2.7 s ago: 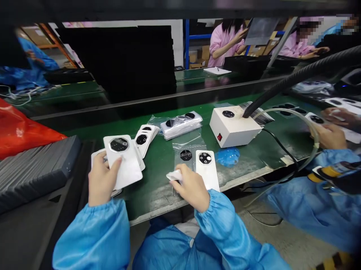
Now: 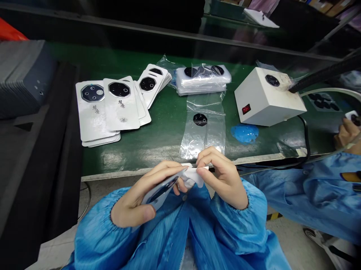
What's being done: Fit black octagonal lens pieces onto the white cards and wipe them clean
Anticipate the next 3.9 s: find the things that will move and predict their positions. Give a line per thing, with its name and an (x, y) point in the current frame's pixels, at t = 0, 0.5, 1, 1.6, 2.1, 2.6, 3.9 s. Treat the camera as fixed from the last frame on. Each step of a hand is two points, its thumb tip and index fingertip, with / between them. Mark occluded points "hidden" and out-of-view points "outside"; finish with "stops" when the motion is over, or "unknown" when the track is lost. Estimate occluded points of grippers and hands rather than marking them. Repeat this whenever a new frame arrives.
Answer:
white card with black octagonal lens: (164, 191) (161, 198) (168, 197) (172, 188) (179, 190) (178, 188) (177, 182)
small white wiping cloth: (193, 175) (206, 181) (207, 185) (202, 185) (206, 189) (195, 195) (195, 186)
left hand: (155, 203)/(188, 169) (156, 182)/(188, 164) (157, 182)/(190, 168) (159, 168)/(190, 170) (162, 158)/(184, 145) (161, 159)/(185, 147) (165, 172)/(186, 149)
right hand: (199, 167)/(199, 173) (218, 168)/(218, 172) (204, 178)/(207, 174) (203, 179)/(199, 175) (219, 189)/(222, 196) (203, 196)/(192, 191) (189, 179)/(186, 185)

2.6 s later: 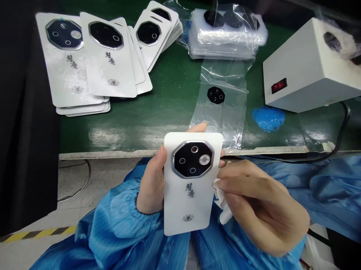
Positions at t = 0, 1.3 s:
white card with black octagonal lens: (191, 184) (193, 177)
small white wiping cloth: (222, 201) (216, 182)
left hand: (167, 139)/(202, 125) (175, 160)/(206, 128)
right hand: (224, 195)/(216, 192) (203, 170)/(199, 179)

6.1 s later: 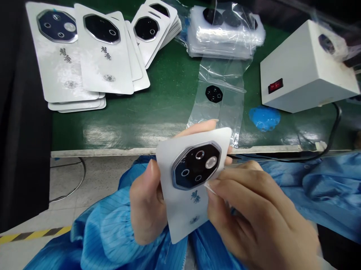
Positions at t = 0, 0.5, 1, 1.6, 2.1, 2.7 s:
white card with black octagonal lens: (193, 186) (194, 178) (201, 176) (201, 179) (192, 187) (195, 197)
small white wiping cloth: (211, 187) (215, 192) (217, 191) (215, 192) (241, 213) (234, 215)
left hand: (156, 154)/(211, 125) (169, 175)/(212, 130) (194, 192)/(225, 134) (196, 193)/(226, 134) (159, 146)/(208, 126) (155, 149)/(213, 126)
right hand: (213, 187)/(210, 194) (204, 182)/(197, 187) (202, 175)/(198, 180) (203, 177)/(201, 190) (218, 198)/(227, 213) (213, 197)/(217, 208)

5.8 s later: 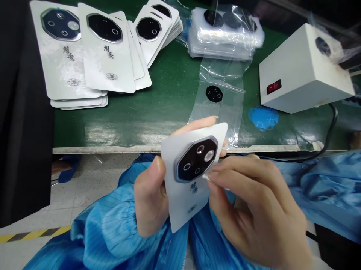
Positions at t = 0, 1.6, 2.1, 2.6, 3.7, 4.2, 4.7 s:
white card with black octagonal lens: (193, 178) (195, 167) (190, 189) (192, 186) (200, 170) (199, 164) (198, 165)
small white wiping cloth: hidden (219, 185) (222, 192) (227, 201) hidden hidden (215, 188)
left hand: (163, 149)/(208, 121) (184, 161)/(218, 124) (151, 140)/(209, 117) (153, 150)/(211, 122) unknown

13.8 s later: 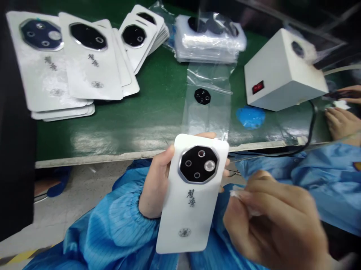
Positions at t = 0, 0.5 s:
white card with black octagonal lens: (192, 194) (284, 186)
left hand: (183, 141)/(214, 137) (307, 151)/(312, 160)

